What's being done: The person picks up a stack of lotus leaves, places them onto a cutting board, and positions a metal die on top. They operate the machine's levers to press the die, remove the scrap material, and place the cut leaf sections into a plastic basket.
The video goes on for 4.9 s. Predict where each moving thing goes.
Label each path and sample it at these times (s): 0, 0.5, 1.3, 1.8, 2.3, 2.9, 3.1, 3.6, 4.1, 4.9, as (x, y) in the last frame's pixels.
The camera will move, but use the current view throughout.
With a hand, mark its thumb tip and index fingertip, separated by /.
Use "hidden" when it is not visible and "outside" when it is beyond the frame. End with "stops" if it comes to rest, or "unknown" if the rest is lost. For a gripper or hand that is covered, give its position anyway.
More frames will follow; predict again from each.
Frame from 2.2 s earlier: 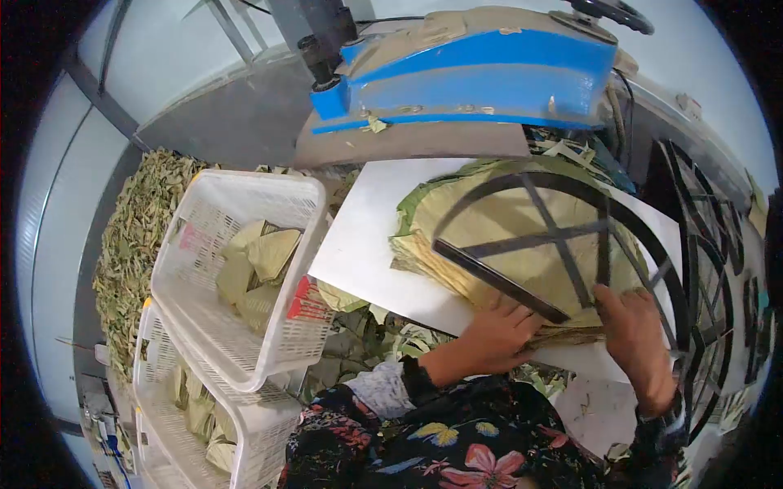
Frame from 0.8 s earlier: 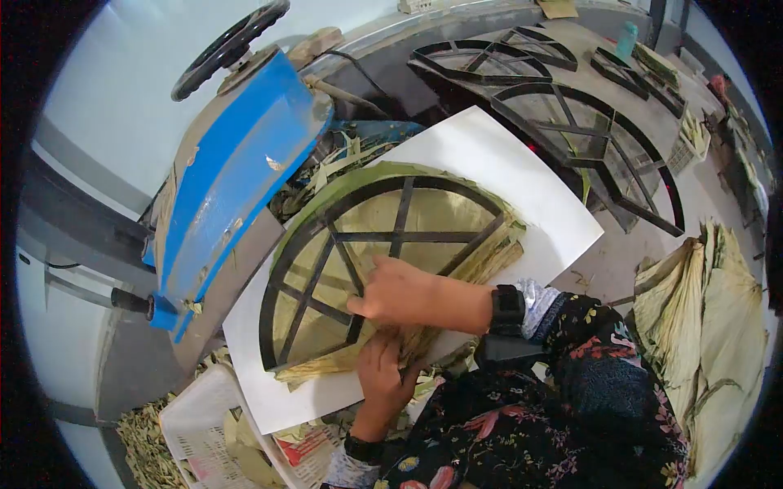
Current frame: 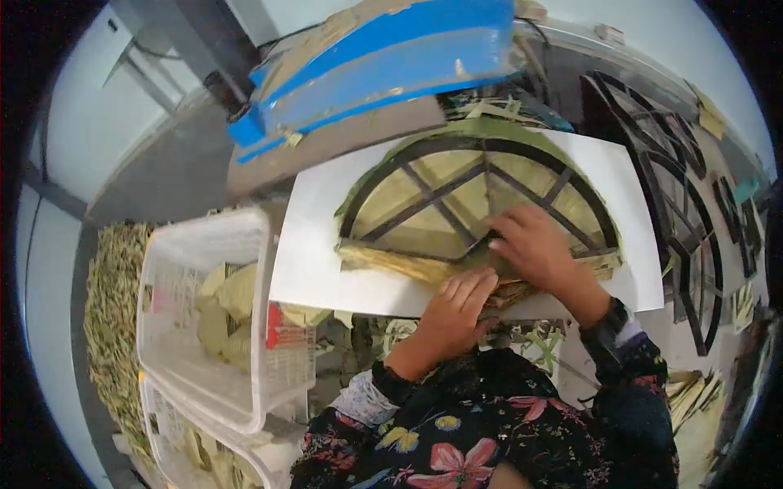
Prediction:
black fan-shaped metal die: (483, 198) (465, 211) (459, 219) (456, 222) (458, 216) (456, 209) (455, 208) (463, 204) (460, 210) (465, 203)
stack of lotus leaves: (477, 214) (453, 232) (447, 249) (443, 251) (444, 245) (442, 243) (442, 242) (447, 236) stops
left hand: (491, 318)/(492, 283) (480, 355)/(486, 342) (471, 329)/(477, 311) (466, 331)/(469, 310) (464, 316)/(467, 295) (463, 311)/(471, 294) (456, 307)/(458, 292) (470, 284)/(481, 288) (471, 316)/(478, 299) (463, 284)/(473, 288)
right hand: (497, 248)/(492, 225) (481, 297)/(485, 276) (484, 281)/(489, 271) (486, 290)/(487, 267) (486, 286)/(486, 264) (488, 275)/(488, 251) (488, 272)/(488, 250) (490, 269)/(493, 246) (476, 300)/(475, 275) (483, 264)/(484, 260)

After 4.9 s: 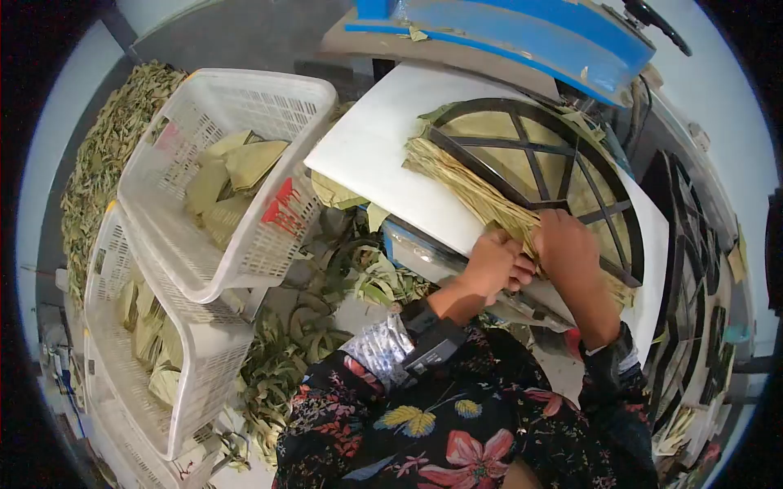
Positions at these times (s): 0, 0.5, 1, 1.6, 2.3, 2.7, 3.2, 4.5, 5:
black fan-shaped metal die: (557, 169) (561, 165) (559, 160) (558, 168) (557, 172) (558, 169) (559, 168) (604, 204) (607, 206)
stack of lotus leaves: (527, 187) (532, 184) (529, 177) (528, 185) (529, 189) (530, 185) (530, 181) (597, 223) (601, 222)
left hand: (519, 237)/(522, 248) (524, 237)/(531, 245) (510, 231)/(516, 226) (497, 267)/(497, 248) (506, 269)/(510, 255) (519, 241)/(523, 251) (519, 247)/(526, 255) (591, 258)/(599, 252) (583, 271)/(608, 255)
right hand: (544, 230)/(547, 227) (541, 219)/(545, 217) (529, 226)/(538, 216) (536, 247)/(538, 243) (537, 238)/(546, 231) (538, 236)/(545, 228) (531, 236)/(536, 229) (581, 318)/(595, 303) (579, 309)/(595, 289)

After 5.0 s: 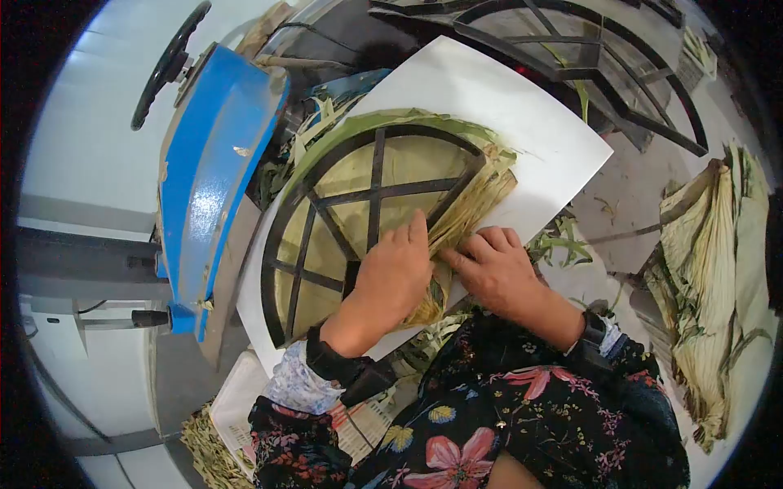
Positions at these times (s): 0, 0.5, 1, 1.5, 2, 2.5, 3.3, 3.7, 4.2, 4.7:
black fan-shaped metal die: (352, 213) (355, 211) (356, 211) (359, 213) (360, 213) (351, 208) (345, 210) (339, 210) (316, 246) (336, 231)
stack of lotus leaves: (369, 225) (376, 224) (376, 221) (376, 222) (375, 220) (363, 216) (362, 219) (361, 219) (353, 247) (367, 238)
left hand: (422, 261)/(415, 216) (414, 251)/(413, 212) (427, 253)/(415, 210) (425, 256)/(423, 216) (424, 253)/(418, 206) (413, 235)/(403, 192) (421, 235)/(410, 194) (423, 244)/(413, 200) (418, 322)/(375, 287) (412, 323)/(402, 308)
right hand: (468, 275)/(450, 250) (478, 270)/(465, 249) (481, 267)/(467, 242) (485, 264)/(474, 242) (485, 268)/(473, 240) (477, 266)/(472, 240) (479, 250)/(465, 217) (482, 251)/(463, 223) (363, 282)/(321, 262) (379, 261)/(356, 267)

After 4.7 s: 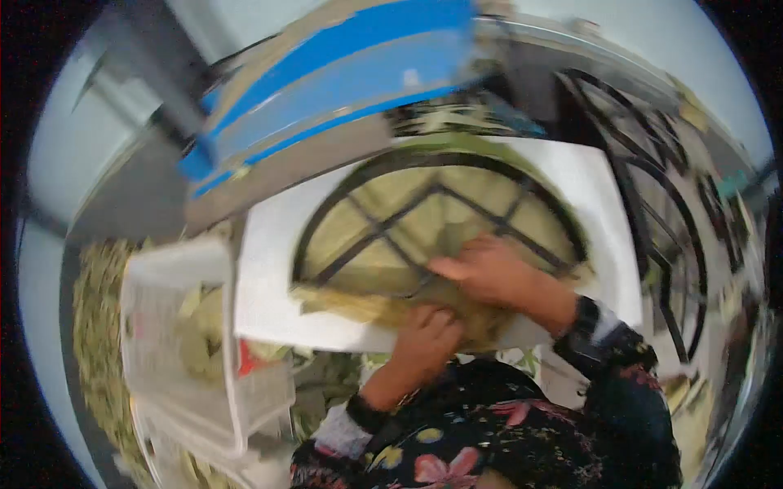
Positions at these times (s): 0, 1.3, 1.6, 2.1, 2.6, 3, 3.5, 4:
stack of lotus leaves: (438, 241) (430, 236) (559, 267) stops
blue press swing arm: (336, 92) (336, 92) (336, 92) (330, 90) (327, 155) (362, 163) (380, 155) (384, 163)
left hand: (454, 344)/(459, 328) (374, 327)/(373, 292) (169, 148)/(151, 145) (163, 108)/(166, 115) (137, 208)/(148, 182) (135, 168)/(159, 156) (153, 183)/(171, 165) (167, 193)/(181, 169)
right hand: (465, 277)/(443, 266) (455, 336)/(446, 295) (448, 346)/(446, 320) (455, 339)/(454, 322) (430, 372)/(436, 325) (264, 266)/(267, 285) (317, 273)/(306, 284) (329, 277)/(315, 274)

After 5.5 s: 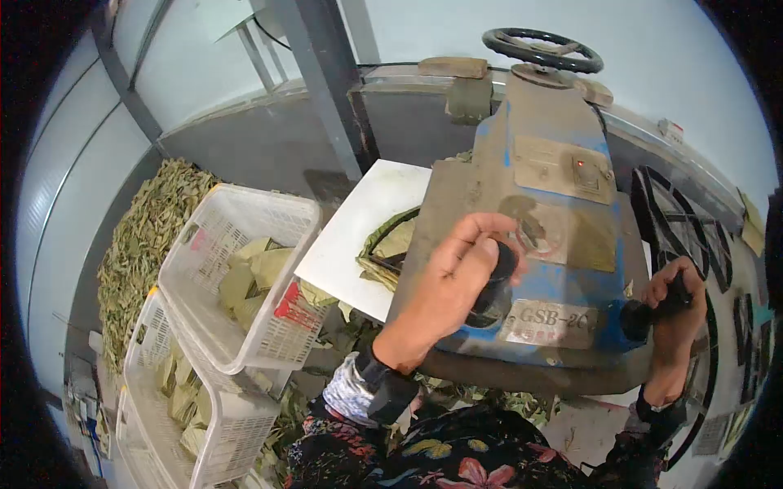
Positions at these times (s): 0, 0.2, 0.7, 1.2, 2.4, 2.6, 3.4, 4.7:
black fan-shaped metal die: (389, 248) (389, 248) (389, 248) (389, 248) (389, 248) (389, 248) (495, 258) (732, 363)
stack of lotus leaves: (391, 244) (391, 244) (391, 244) (391, 244) (391, 244) (391, 244) (391, 244) (525, 300)
blue press swing arm: (551, 226) (556, 223) (543, 223) (449, 177) (444, 118) stops
bunch of leaf edge scraps: hidden hidden hidden hidden (467, 320) (349, 344) hidden hidden
left hand: (494, 241)/(511, 224) (497, 249)/(516, 232) (414, 207)/(439, 206) (388, 241)/(341, 183) (413, 332)/(426, 314) (325, 408)/(326, 393) (450, 263)/(471, 253) (533, 357)/(543, 343)
right hand: (691, 268)/(672, 278) (688, 270)/(669, 281) (682, 271)/(655, 266) (599, 280)/(621, 267) (553, 296)/(552, 277) (435, 397)/(416, 386) (520, 270)/(527, 262) (727, 404)/(727, 408)

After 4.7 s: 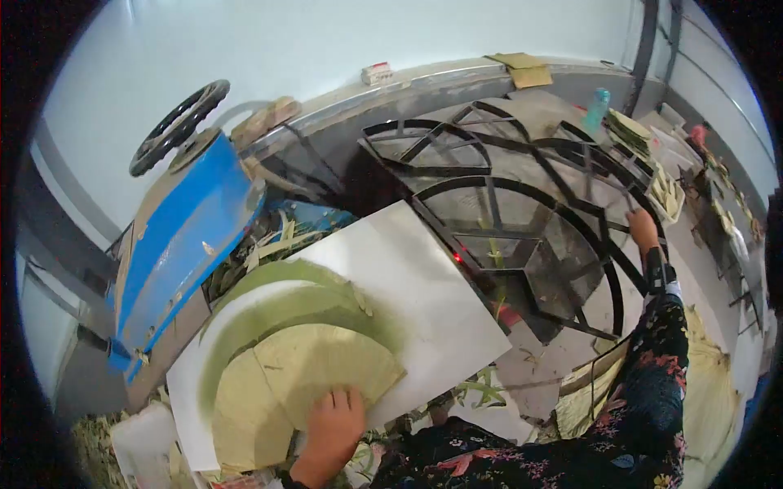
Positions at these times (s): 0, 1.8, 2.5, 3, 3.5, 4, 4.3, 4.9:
stack of lotus leaves: (300, 385) (252, 442) outside outside hidden hidden hidden hidden
left hand: (357, 412)/(351, 398) (266, 477)/(260, 467) outside outside unknown
right hand: (628, 217)/(632, 218) (243, 391)/(238, 368) outside/(282, 483) outside outside outside outside outside

